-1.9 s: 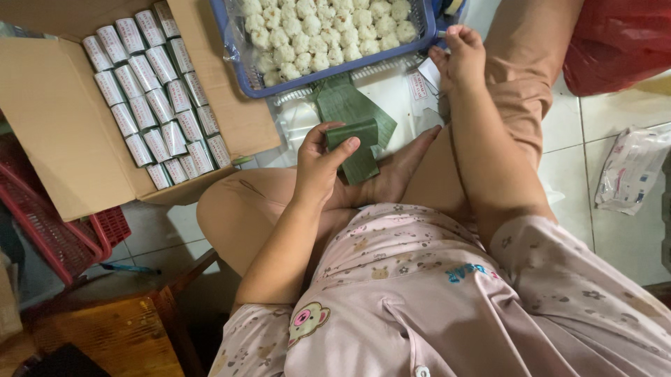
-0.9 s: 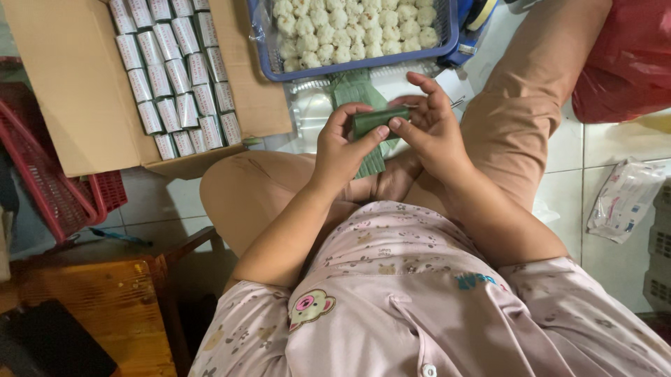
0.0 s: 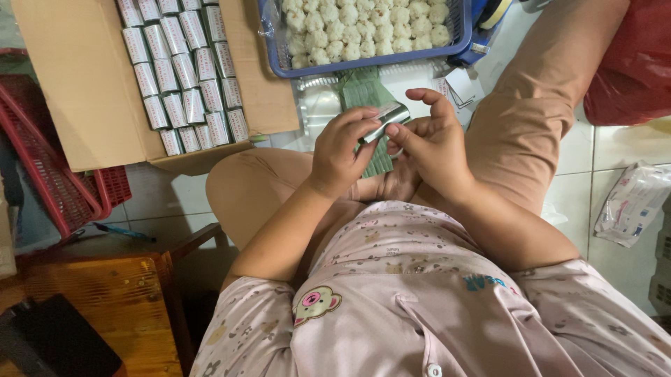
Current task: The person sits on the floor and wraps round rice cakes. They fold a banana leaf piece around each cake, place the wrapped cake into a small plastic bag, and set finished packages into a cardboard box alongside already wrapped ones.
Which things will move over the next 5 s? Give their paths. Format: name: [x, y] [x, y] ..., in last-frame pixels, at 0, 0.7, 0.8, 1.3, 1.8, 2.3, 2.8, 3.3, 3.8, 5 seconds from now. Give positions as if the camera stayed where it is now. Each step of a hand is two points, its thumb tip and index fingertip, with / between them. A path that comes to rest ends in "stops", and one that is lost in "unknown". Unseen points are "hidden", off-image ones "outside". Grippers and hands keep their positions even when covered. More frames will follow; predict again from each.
leaf-wrapped rice cake package with label: [384, 123] [392, 140] [393, 137] [383, 152] [322, 160] [196, 128] [196, 128] stops
translucent white wrapping sheet: [403, 84] [403, 84] [403, 84] [403, 84] [403, 84] [403, 84] [403, 84] [403, 84] [403, 84] [413, 63]
left hand: [376, 137]/[375, 122] [387, 161]/[380, 135] [385, 160]/[378, 128] [383, 175]/[390, 129] [318, 176]/[316, 129] [197, 148]/[191, 121] [203, 146]/[183, 116] [189, 133]/[159, 104] [363, 127]/[320, 92] [317, 71]/[298, 67]
right hand: [393, 130]/[411, 97] [400, 149]/[387, 122] [402, 155]/[394, 121] [395, 178]/[400, 101] [388, 168]/[387, 94] [431, 143]/[452, 78] [432, 141]/[455, 79] [396, 133]/[404, 107] [404, 110]/[418, 110] [444, 38]/[437, 36]

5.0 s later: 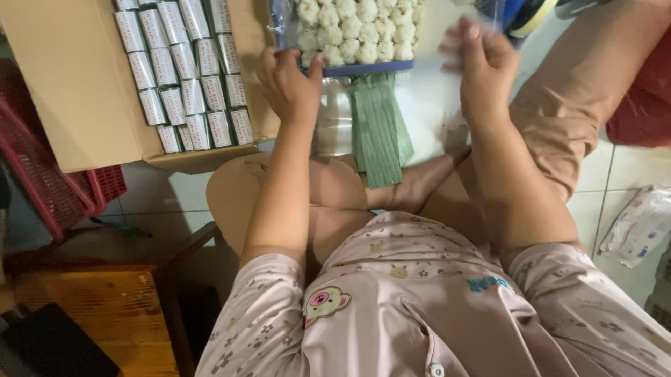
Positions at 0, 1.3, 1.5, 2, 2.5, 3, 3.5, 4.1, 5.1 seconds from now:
translucent white wrapping sheet: [440, 79] [332, 5] [385, 41] [374, 39] [367, 105] [399, 148] [406, 144] [422, 145] [436, 154]
round white rice cake: hidden [360, 33] [370, 31] [366, 32] [373, 100] [389, 128] [397, 114] [411, 134] [415, 153]
left hand: [325, 60]/[304, 54] [322, 29]/[332, 37] [322, 31]/[332, 39] [317, 41]/[322, 53] [335, 78]/[357, 57] [366, 98]/[390, 88] [385, 114]/[392, 93] [381, 133]/[403, 120] [408, 161]/[416, 134]
right hand: [464, 35]/[456, 32] [359, 52]/[358, 19] [368, 37]/[367, 18] [374, 34]/[358, 25] [384, 100]/[375, 63] [390, 141]/[399, 116] [432, 128]/[436, 98] [421, 116]/[422, 114] [435, 131]/[443, 129]

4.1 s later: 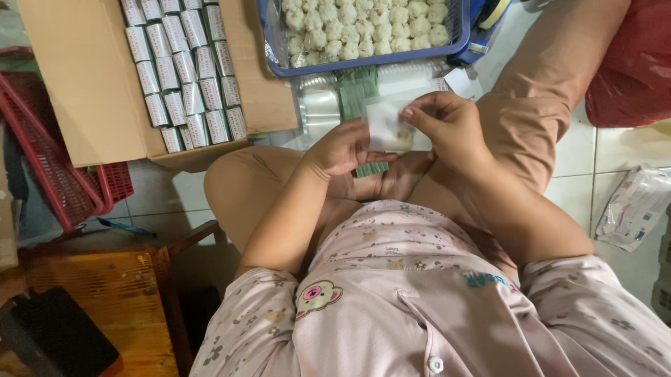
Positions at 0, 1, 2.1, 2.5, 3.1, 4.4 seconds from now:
translucent white wrapping sheet: [396, 124] [401, 127] [405, 140] [397, 131] [377, 141] [382, 114]
round white rice cake: [401, 131] [403, 146] [403, 145] [405, 137] [383, 141] [383, 116]
green banana leaf strip: [362, 96] [362, 96] [362, 96] [362, 96] [362, 96] [362, 124]
left hand: [371, 130]/[392, 118] [397, 154]/[403, 129] [398, 162]/[403, 129] [398, 139]/[400, 123] [373, 135]/[386, 121] [353, 105]/[355, 104]
right hand: [408, 112]/[409, 111] [419, 123]/[426, 120] [409, 125]/[410, 113] [404, 116]/[406, 106] [414, 152]/[391, 135] [393, 119]/[387, 106]

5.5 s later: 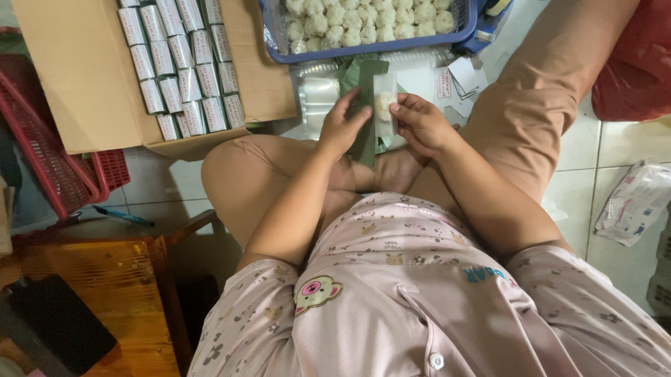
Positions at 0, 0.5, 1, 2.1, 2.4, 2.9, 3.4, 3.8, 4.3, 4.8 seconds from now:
translucent white wrapping sheet: [385, 105] [391, 104] [393, 102] [404, 91] [391, 101] [372, 106] [407, 97] [376, 101] [374, 99] [371, 106]
round white rice cake: [385, 105] [390, 101] [392, 100] [404, 90] [390, 102] [372, 107] [408, 91] [377, 102] [374, 102] [372, 108]
green banana leaf strip: [367, 113] [372, 117] [367, 116] [360, 113] [362, 110] [329, 120] [354, 118] [375, 112] stops
left hand: [369, 111]/[357, 88] [378, 120]/[376, 97] [367, 109]/[368, 106] [349, 104]/[350, 105] [344, 100]/[341, 106] [323, 89]/[346, 84] [349, 104]/[351, 83] [351, 91]/[372, 91] [376, 107]/[378, 98] [369, 100]/[374, 92]
right hand: [395, 105]/[386, 99] [401, 99]/[387, 93] [398, 98]/[390, 93] [410, 90]/[405, 85] [402, 102]/[395, 94] [384, 105]/[374, 101] [420, 91]/[406, 82] [385, 106]/[385, 92] [385, 110]/[385, 101] [401, 106]/[396, 79]

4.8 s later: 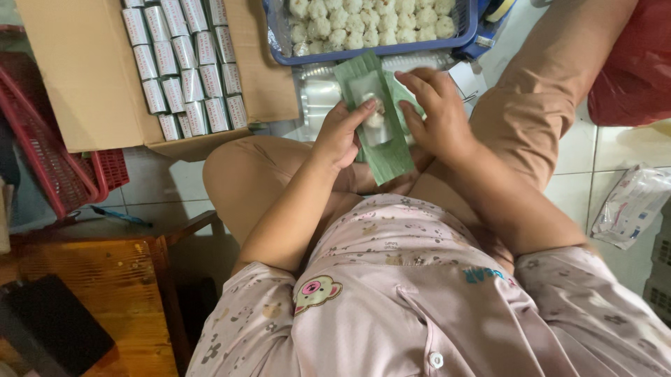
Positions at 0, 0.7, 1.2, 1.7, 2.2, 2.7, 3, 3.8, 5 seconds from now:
green banana leaf strip: [374, 119] [390, 112] [398, 126] [395, 138] [383, 138] [379, 135] [379, 126] [385, 122] [376, 128]
left hand: [369, 103]/[374, 96] [393, 125]/[398, 116] [400, 142]/[407, 126] [393, 137]/[392, 136] [384, 132]/[390, 121] [374, 131]/[379, 117] [355, 133]/[369, 103] [381, 134]/[381, 115] [318, 111]/[300, 71]
right hand: [401, 110]/[396, 83] [394, 151]/[394, 131] [404, 127]/[415, 102] [402, 134]/[403, 130] [398, 134]/[387, 122] [395, 155]/[378, 136] [392, 149]/[382, 125] [396, 136]/[393, 117] [383, 131]/[379, 120]

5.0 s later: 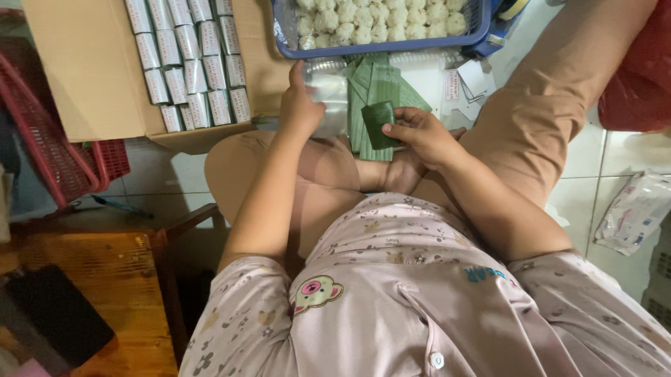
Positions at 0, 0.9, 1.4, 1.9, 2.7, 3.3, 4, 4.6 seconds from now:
green banana leaf strip: [381, 125] [385, 130] [369, 142] [387, 103] [381, 112] [372, 119] [365, 123] [374, 116]
clear plastic wrapper: [328, 99] [367, 104] [332, 111] [374, 137] [376, 142] [371, 144] [377, 138] [382, 136]
small printed paper label: [452, 86] [452, 86] [452, 86] [452, 86] [452, 86] [452, 86] [452, 86] [420, 98]
left hand: [322, 105]/[305, 63] [335, 94]/[348, 83] [307, 92]/[298, 59] [380, 128]/[371, 92] [376, 119]/[372, 100] [374, 126]/[373, 108] [361, 124]/[358, 111] [370, 117]/[369, 103]
right hand: [388, 127]/[384, 116] [396, 138]/[380, 120] [383, 149]/[370, 132] [395, 110]/[389, 95] [395, 117]/[381, 105] [386, 122]/[379, 119] [460, 83]/[469, 80] [436, 93]/[440, 93]

